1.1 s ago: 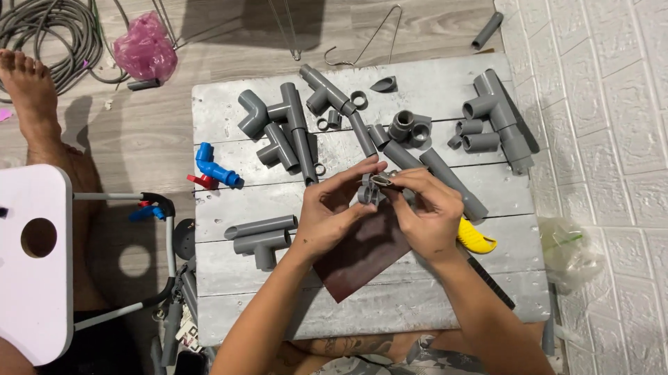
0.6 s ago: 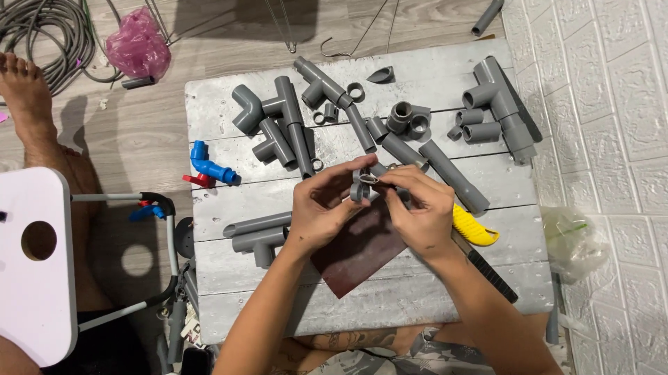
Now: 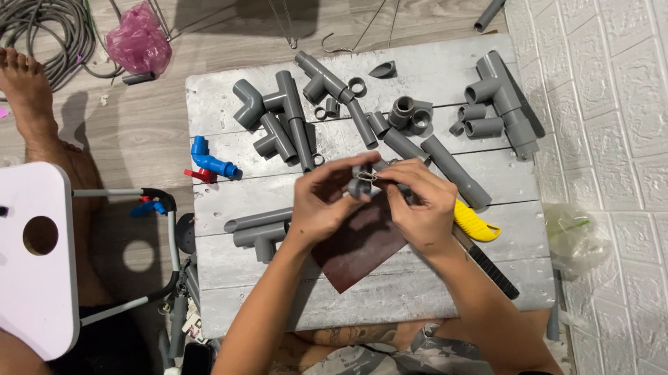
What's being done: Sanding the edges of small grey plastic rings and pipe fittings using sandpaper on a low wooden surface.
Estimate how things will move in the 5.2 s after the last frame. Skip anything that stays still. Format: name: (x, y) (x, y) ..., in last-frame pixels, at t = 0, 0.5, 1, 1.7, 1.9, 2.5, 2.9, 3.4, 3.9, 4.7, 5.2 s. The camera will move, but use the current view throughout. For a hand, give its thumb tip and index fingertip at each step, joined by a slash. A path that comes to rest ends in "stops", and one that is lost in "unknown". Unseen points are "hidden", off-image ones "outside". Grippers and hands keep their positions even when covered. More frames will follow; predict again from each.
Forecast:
cluster of small grey plastic rings: (362, 181) (348, 182) (345, 173) (337, 156) (341, 159) (351, 164) (349, 159) (333, 152) (338, 151) (339, 151) (332, 153)
folded piece of brown sandpaper: (378, 179) (419, 160) (375, 165) (361, 169) (361, 169) (368, 166) (367, 168) (366, 168) (359, 150) (366, 163) (353, 147)
left hand: (373, 196)/(362, 156) (345, 198)/(349, 150) (349, 187)/(345, 148) (327, 159)/(340, 130) (333, 159)/(343, 132) (355, 173)/(362, 142) (347, 166)/(350, 139) (328, 152)/(331, 128) (329, 153)/(332, 134) (335, 151)/(338, 133) (325, 150)/(330, 132)
right hand: (385, 173)/(377, 179) (409, 163)/(418, 151) (376, 167)/(365, 160) (366, 181)/(365, 175) (363, 181)/(362, 197) (370, 175)/(368, 196) (363, 178)/(366, 190) (361, 178)/(358, 193) (365, 170)/(359, 145) (361, 182)/(351, 148) (358, 178)/(348, 142)

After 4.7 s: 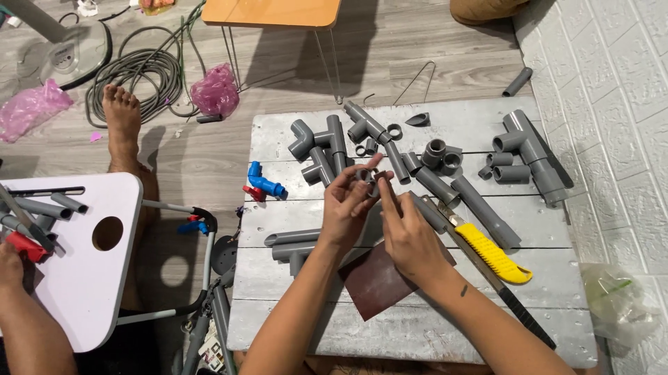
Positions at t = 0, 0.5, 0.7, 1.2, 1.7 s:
folded piece of brown sandpaper: (390, 194) (380, 180) (393, 181) (404, 191) (408, 202)
left hand: (365, 180)/(368, 167) (357, 178)/(362, 165) (354, 181)/(359, 167) stops
right hand: (386, 211)/(379, 180) (383, 207)/(376, 175) (401, 202)/(400, 163) (401, 195)/(395, 187) (404, 202)/(399, 186)

